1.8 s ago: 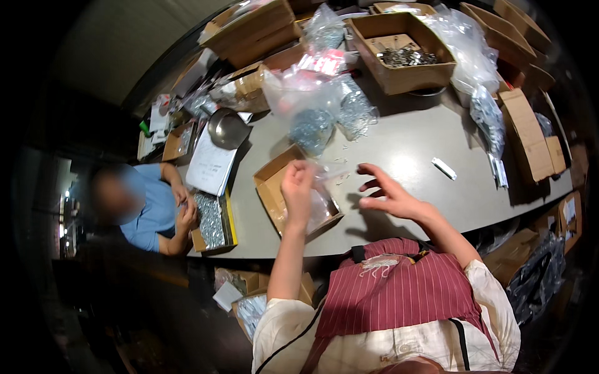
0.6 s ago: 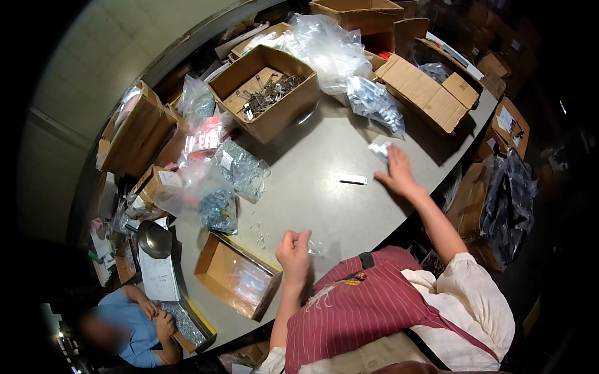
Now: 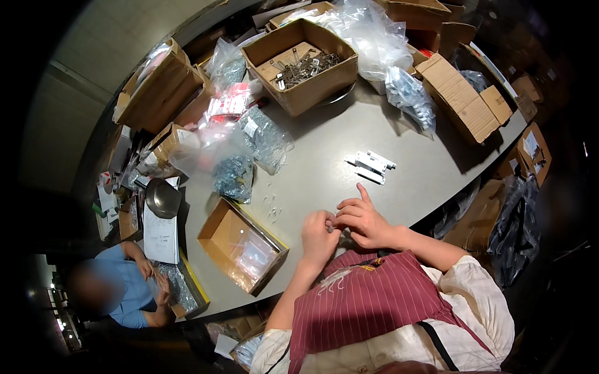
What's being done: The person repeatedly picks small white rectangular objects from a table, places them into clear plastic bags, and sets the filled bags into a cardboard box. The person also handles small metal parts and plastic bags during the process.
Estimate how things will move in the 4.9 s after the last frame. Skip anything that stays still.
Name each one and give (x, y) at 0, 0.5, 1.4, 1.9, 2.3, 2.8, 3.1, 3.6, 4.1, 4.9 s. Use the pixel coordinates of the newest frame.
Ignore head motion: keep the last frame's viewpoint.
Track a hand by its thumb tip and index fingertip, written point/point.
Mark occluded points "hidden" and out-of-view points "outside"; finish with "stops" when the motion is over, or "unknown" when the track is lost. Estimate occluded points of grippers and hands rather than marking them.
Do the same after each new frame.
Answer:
small clear zip bag: (336, 231) (339, 216) (343, 207) (330, 215) (334, 217) (328, 218) (329, 220) (325, 253) (311, 248) (325, 224)
pair of white rectangular latch pieces: (369, 170) (360, 166) (355, 182) (340, 210) (332, 198) (327, 206) (327, 220) (318, 254) (305, 252) (321, 226)
pinch of small metal screws: (274, 210) (274, 210) (274, 210) (274, 210) (274, 210) (274, 210) (274, 210) (274, 210) (276, 209) (334, 189)
left hand: (338, 226)/(330, 221) (343, 219)/(337, 212) (346, 208)/(342, 196) (333, 215)/(327, 212) (338, 219)/(330, 213) (338, 219)/(328, 213) (338, 225)/(339, 214) (342, 249)/(347, 240) (320, 246)/(317, 224) (334, 225)/(334, 211)
right hand: (354, 230)/(338, 224) (363, 181)/(361, 170) (360, 186)/(362, 182) (345, 209)/(351, 200) (334, 200)/(341, 188) (330, 211)/(326, 194) (331, 218)/(322, 205) (323, 244)/(320, 240) (286, 212)/(278, 205) (334, 187)/(333, 187)

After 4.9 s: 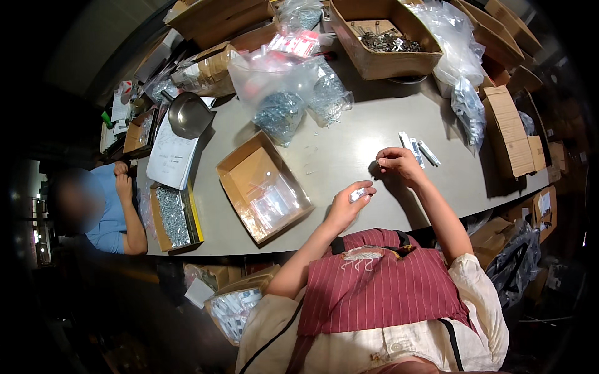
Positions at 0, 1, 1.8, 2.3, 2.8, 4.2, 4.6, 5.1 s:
small clear zip bag: (358, 194) (364, 199) (366, 200) (359, 198) (353, 211) hidden hidden hidden
pair of white rectangular latch pieces: (358, 194) (363, 197) (366, 198) (360, 199) (353, 214) hidden hidden hidden
pinch of small metal screws: (379, 164) (372, 195) hidden hidden hidden hidden hidden hidden
left hand: (368, 199)/(370, 185) (365, 207)/(368, 185) (358, 190)/(357, 189) (353, 186)/(352, 187) (334, 194)/(334, 194) (262, 281)/(243, 288) (264, 226)/(255, 217) (264, 180)/(263, 182)
right hand: (379, 161)/(377, 161) (378, 203)/(375, 196) (373, 195)/(373, 184) (370, 198)/(374, 192) (367, 199)/(369, 199) (438, 135)/(441, 123) (409, 158)/(408, 147) (395, 178)/(393, 171)

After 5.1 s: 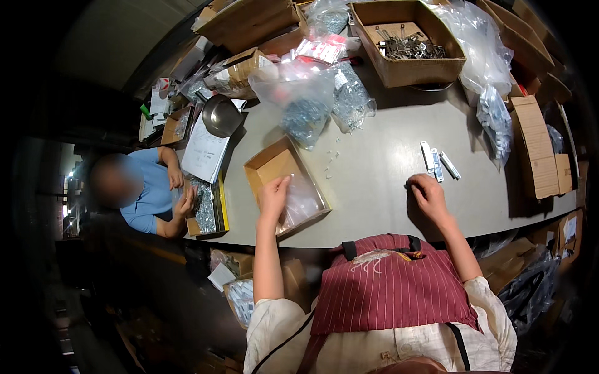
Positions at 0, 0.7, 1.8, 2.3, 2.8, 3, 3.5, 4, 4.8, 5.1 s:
small clear zip bag: (297, 192) (340, 193) (355, 221) (375, 213) (384, 205) stops
pinch of small metal screws: (330, 164) (330, 164) (391, 173) (408, 177) (408, 182) (410, 176) (393, 195) (395, 191) (398, 178) (395, 169)
left hand: (288, 179)/(288, 180) (329, 197)/(326, 181) (365, 211)/(361, 212) (387, 202)/(376, 199) (385, 211)/(383, 198) stops
right hand: (413, 188)/(412, 181) (363, 193)/(362, 189) (402, 181)/(394, 173) (413, 186)/(409, 179) (411, 189)/(417, 181) (410, 185)/(416, 181) (400, 201)/(399, 192) (398, 195)/(399, 189) (403, 181)/(405, 178) (399, 178)/(402, 174)

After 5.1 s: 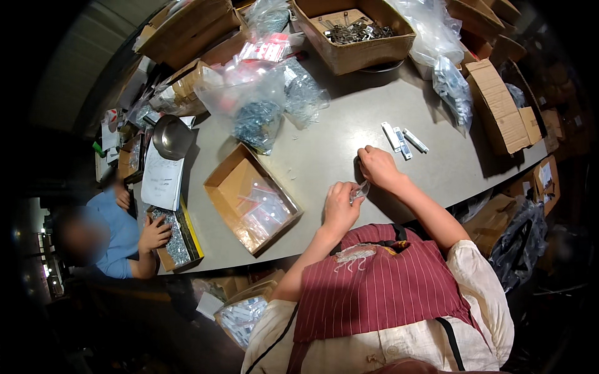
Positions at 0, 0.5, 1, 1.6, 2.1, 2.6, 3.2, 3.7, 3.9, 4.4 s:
small clear zip bag: (359, 192) (362, 191) (361, 192) (359, 191) (351, 194) (360, 189) (336, 183) (358, 190) (356, 192) (362, 187)
pair of white rectangular latch pieces: (397, 140) (397, 140) (397, 140) (397, 140) (397, 140) (397, 140) (397, 140) (391, 138) (386, 137) (386, 195)
pinch of small metal screws: (359, 156) (366, 168) (368, 174) hidden hidden hidden hidden hidden hidden hidden
left hand: (361, 198)/(355, 189) (360, 199)/(357, 190) (359, 198)/(356, 189) (359, 196)/(359, 176) (360, 200)/(352, 188) (368, 192)/(362, 182) (318, 172)/(334, 157) (359, 176)/(363, 169) (365, 175)/(364, 170) (375, 186)/(376, 182)
right hand: (365, 164)/(366, 160) (372, 170)/(370, 166) (371, 177)/(371, 174) (387, 220)/(365, 202) (374, 175)/(379, 169) (380, 174)/(377, 167) (395, 172)/(391, 162) (401, 147)/(408, 145) (385, 152)/(395, 140) (389, 192)/(383, 190)

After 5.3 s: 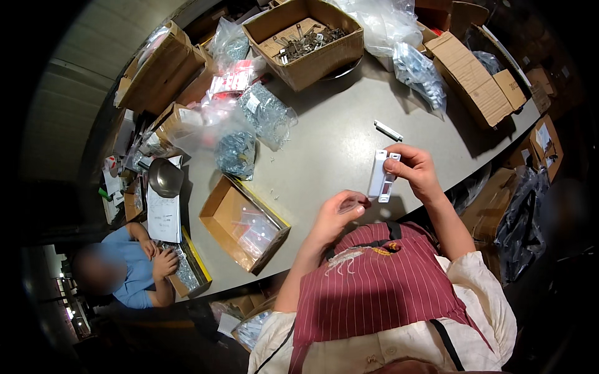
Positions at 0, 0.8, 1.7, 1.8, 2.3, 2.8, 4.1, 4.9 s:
small clear zip bag: (351, 206) (362, 216) (353, 187) (353, 188) (335, 213) (290, 283) hidden hidden
pair of white rectangular latch pieces: (383, 176) (358, 193) (353, 187) (353, 189) (317, 244) (286, 288) hidden hidden
left hand: (363, 208)/(364, 197) (375, 213)/(376, 199) (340, 183)/(341, 175) (337, 183)/(338, 181) (325, 206)/(324, 206) (275, 290)/(275, 291) (248, 253)/(236, 249) (257, 236)/(257, 232)
right hand: (387, 164)/(381, 157) (360, 190)/(351, 174) (364, 177)/(362, 173) (363, 180)/(361, 174) (340, 209)/(341, 202) (302, 266)/(296, 264) (253, 213)/(253, 210) (289, 159)/(278, 154)

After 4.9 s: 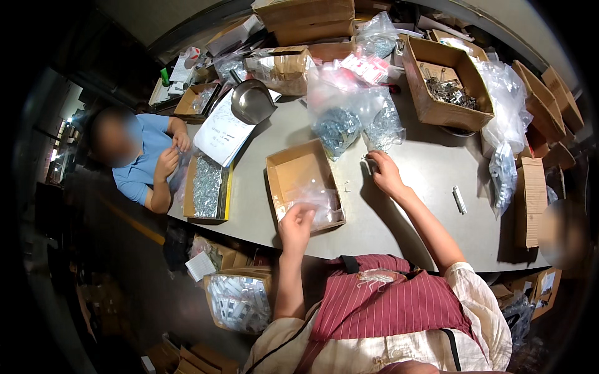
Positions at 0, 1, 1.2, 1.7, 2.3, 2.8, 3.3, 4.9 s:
small clear zip bag: (310, 198) (303, 195) (309, 194) (383, 219) (410, 217) (406, 224) (383, 225) (397, 229)
pinch of small metal screws: (366, 161) (348, 187) (347, 188) (421, 207) (422, 211) (408, 223) hidden hidden
left hand: (310, 210)/(311, 207) (312, 202)/(311, 195) (319, 202)/(319, 194) (393, 214)/(379, 213) (408, 226)/(408, 209) (408, 232)/(410, 207) (384, 230)/(384, 216) (396, 232)/(401, 219)
right hand: (373, 167)/(367, 156) (354, 193)/(350, 186) (351, 198)/(346, 192) (423, 212)/(422, 209) (425, 215)/(424, 212) (416, 234)/(407, 225) (414, 227)/(413, 215) (402, 249)/(396, 236)

